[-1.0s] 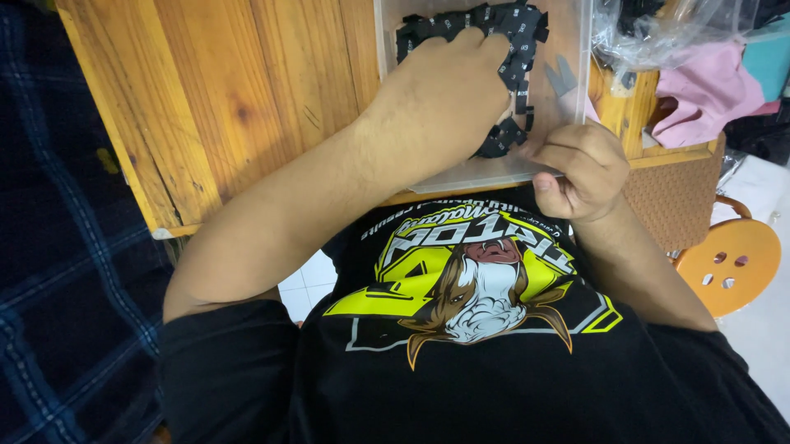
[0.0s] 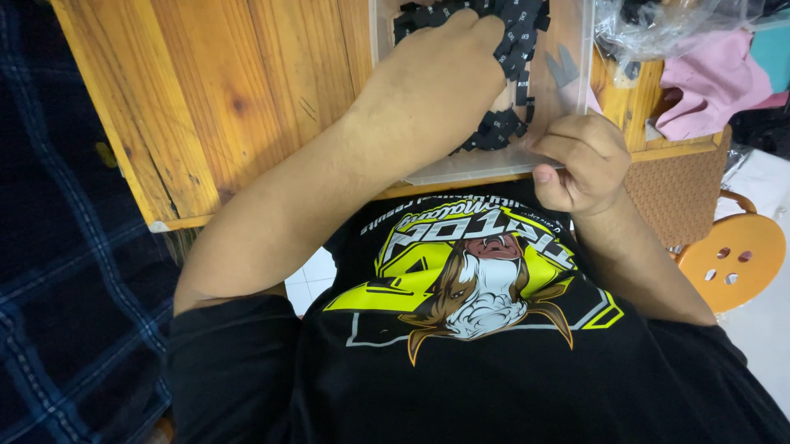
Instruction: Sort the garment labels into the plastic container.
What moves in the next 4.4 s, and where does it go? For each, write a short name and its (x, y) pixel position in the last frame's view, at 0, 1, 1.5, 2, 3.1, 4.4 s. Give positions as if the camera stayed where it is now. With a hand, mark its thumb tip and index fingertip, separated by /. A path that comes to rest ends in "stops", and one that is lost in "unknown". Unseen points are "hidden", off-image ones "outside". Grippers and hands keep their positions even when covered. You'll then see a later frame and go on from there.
left hand: (460, 86)/(475, 90) (473, 84)/(486, 89) (462, 74)/(480, 77) (455, 90)/(457, 116) (466, 93)/(481, 87) (469, 108)/(479, 102)

